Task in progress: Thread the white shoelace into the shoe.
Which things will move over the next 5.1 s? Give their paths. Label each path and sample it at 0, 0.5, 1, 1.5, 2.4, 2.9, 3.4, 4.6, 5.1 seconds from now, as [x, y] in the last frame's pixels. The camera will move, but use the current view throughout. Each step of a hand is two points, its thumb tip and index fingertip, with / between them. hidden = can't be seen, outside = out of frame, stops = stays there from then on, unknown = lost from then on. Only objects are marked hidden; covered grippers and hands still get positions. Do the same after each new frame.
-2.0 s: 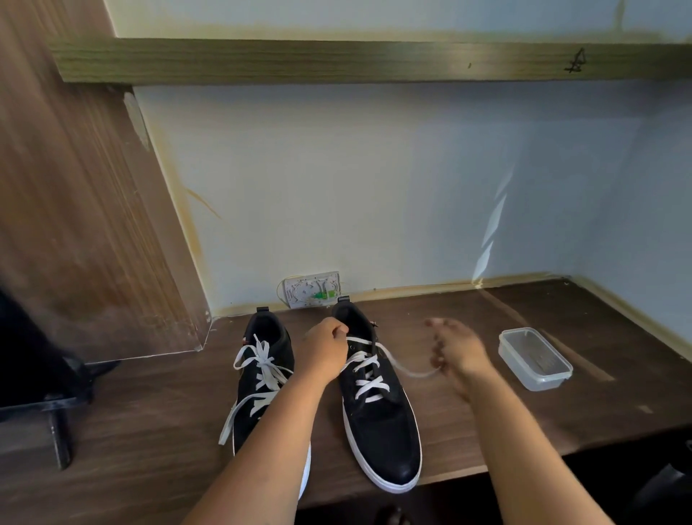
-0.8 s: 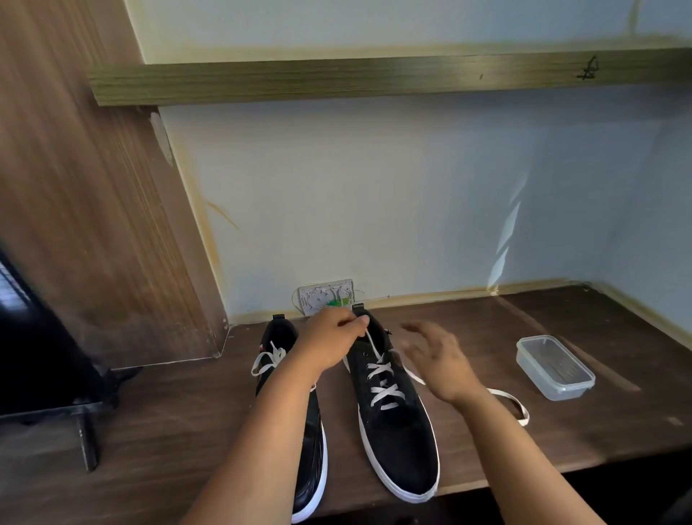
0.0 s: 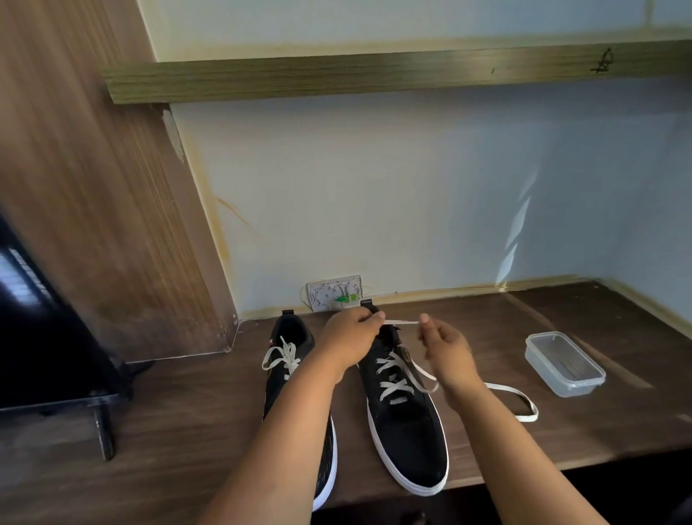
white shoelace: [400, 352] [396, 362] [387, 362] [383, 366] [383, 365] [364, 349] [387, 367] [388, 393] [391, 381]
left hand: [381, 307]/[377, 334] [389, 318]/[376, 348] [375, 349]/[371, 366] [366, 351]/[369, 351] [372, 349]/[356, 355] [264, 310]/[256, 335] [367, 345]/[360, 359] [381, 351]/[386, 358] [380, 335]/[383, 338]
right hand: [422, 312]/[418, 341] [395, 327]/[398, 347] [388, 348]/[381, 346] [386, 345]/[378, 347] [392, 350]/[382, 348] [405, 347]/[400, 341] [403, 344]/[402, 347] [378, 364]/[375, 369] [412, 343]/[412, 353]

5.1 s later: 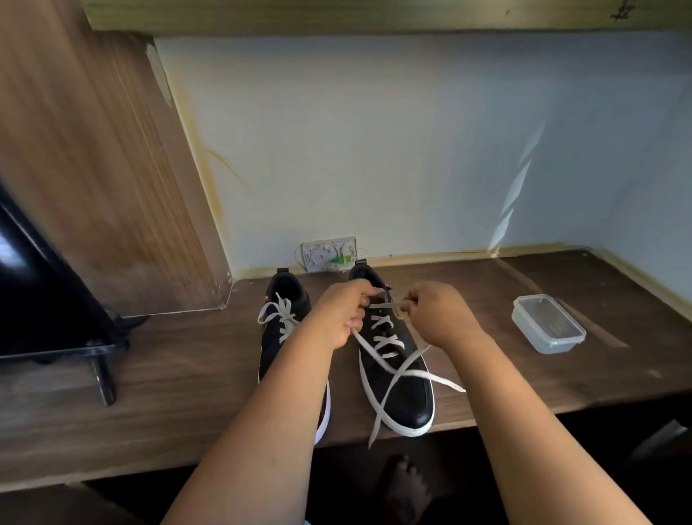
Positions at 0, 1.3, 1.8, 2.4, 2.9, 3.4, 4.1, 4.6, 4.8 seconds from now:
white shoelace: [384, 336] [380, 332] [385, 333] [379, 329] [394, 346] [384, 360] [375, 351] [379, 347] [378, 340]
left hand: [375, 292]/[378, 295] [376, 293]/[373, 300] [372, 305]/[374, 313] [351, 318]/[352, 320] [380, 376]/[375, 394] [365, 321]/[371, 322] [358, 299]/[376, 300] [377, 305]/[360, 321] [361, 312]/[352, 315]
right hand: [406, 300]/[405, 310] [382, 304]/[378, 302] [445, 313]/[438, 323] [407, 303]/[409, 322] [378, 311]/[374, 326] [356, 332]/[369, 346] [377, 324]/[376, 335] [391, 309]/[388, 307] [393, 309]/[391, 308]

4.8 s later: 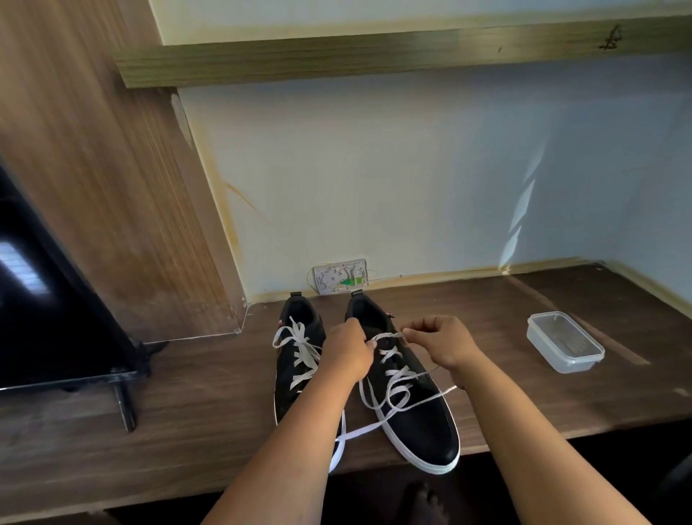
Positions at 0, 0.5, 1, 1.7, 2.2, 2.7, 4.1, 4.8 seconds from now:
white shoelace: [391, 363] [393, 358] [396, 368] [393, 358] [401, 368] [393, 359] [394, 354] [392, 346]
left hand: [373, 335]/[364, 338] [363, 347]/[367, 350] [391, 347]/[394, 363] [371, 328]/[381, 324] [386, 333]/[391, 322] [384, 319]/[381, 327] [383, 336]/[387, 323] [381, 337]/[386, 335]
right hand: [405, 331]/[403, 330] [424, 327]/[430, 332] [393, 323]/[388, 332] [411, 327]/[401, 327] [402, 311]/[400, 324] [397, 323]/[404, 323] [390, 401]/[399, 403] [467, 328]/[466, 325]

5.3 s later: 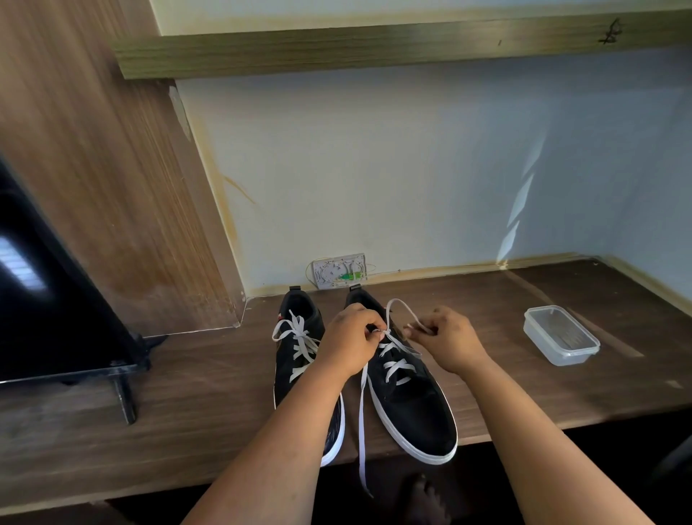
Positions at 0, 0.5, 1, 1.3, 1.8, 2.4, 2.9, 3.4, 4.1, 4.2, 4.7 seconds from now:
left hand: [381, 330]/[386, 328] [380, 328]/[386, 326] [377, 330]/[379, 323] [375, 328]/[378, 322] [380, 330]/[382, 320] [377, 329]/[386, 327] [383, 332]/[387, 329] [382, 334]/[387, 332] [373, 333]/[382, 337] [371, 320]/[381, 319] [340, 285]/[335, 277]
right hand: [404, 328]/[412, 334] [397, 322]/[396, 326] [396, 326]/[397, 333] [395, 328]/[391, 333] [395, 324]/[409, 305] [387, 336]/[394, 346] [428, 373]/[436, 372] [385, 313]/[386, 321] [368, 389]/[376, 383] [356, 385]/[363, 381] [426, 343]/[424, 362]

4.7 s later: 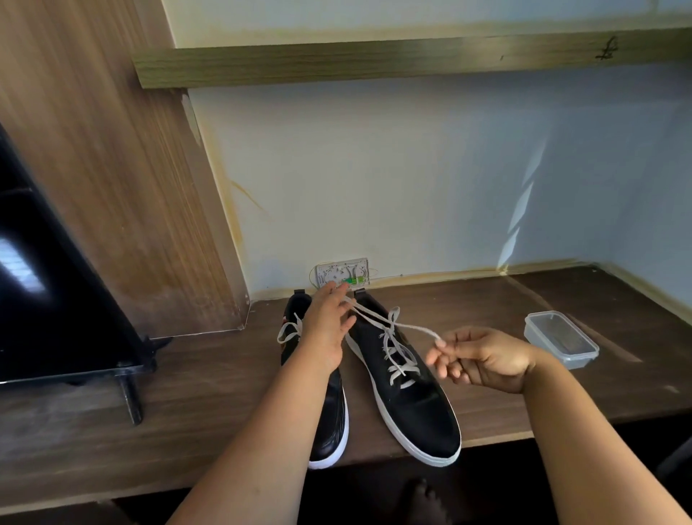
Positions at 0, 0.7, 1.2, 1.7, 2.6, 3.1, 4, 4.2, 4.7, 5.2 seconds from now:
left hand: [346, 289]/[340, 281] [367, 313]/[356, 266] [370, 300]/[376, 281] [383, 329]/[387, 325] [384, 330]/[389, 328] [385, 331]/[390, 328] [367, 331]/[367, 327] [350, 322]/[357, 315] [363, 320]/[367, 309] [370, 322]/[367, 308]
right hand: [430, 346]/[428, 365] [413, 334]/[408, 334] [410, 305]/[408, 306] [392, 325]/[392, 326] [388, 337]/[395, 339] [388, 337]/[397, 353] [464, 407]/[472, 400] [439, 377]/[452, 374] [439, 386]/[447, 391] [414, 361]/[408, 353]

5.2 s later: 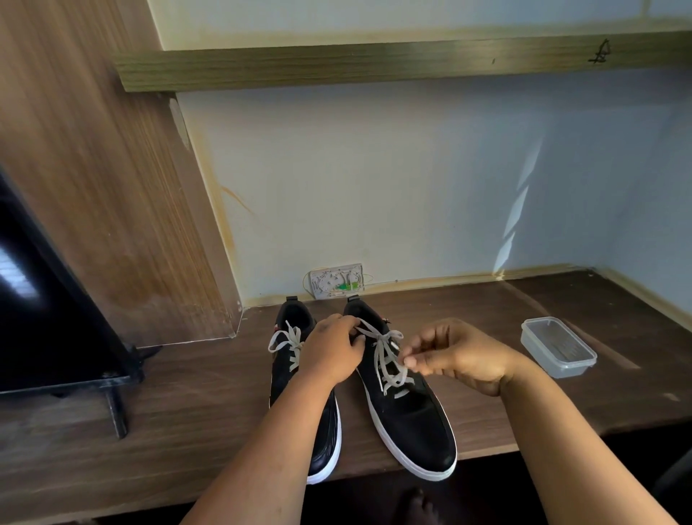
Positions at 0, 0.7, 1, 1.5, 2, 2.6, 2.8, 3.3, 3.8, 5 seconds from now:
left hand: [362, 330]/[360, 315] [378, 339]/[386, 326] [381, 338]/[379, 331] [377, 339]/[379, 337] [373, 339]/[376, 336] [376, 338]/[376, 338] [377, 338]/[378, 343] [377, 340]/[376, 338] [377, 334]/[376, 333] [378, 345]/[380, 343]
right hand: [407, 371]/[400, 363] [384, 345]/[386, 345] [388, 347]/[387, 355] [384, 344]/[385, 356] [381, 342]/[384, 362] [383, 346]/[380, 357] [382, 348]/[382, 355] [388, 339]/[386, 345] [387, 339]/[393, 346] [383, 343]/[388, 324]

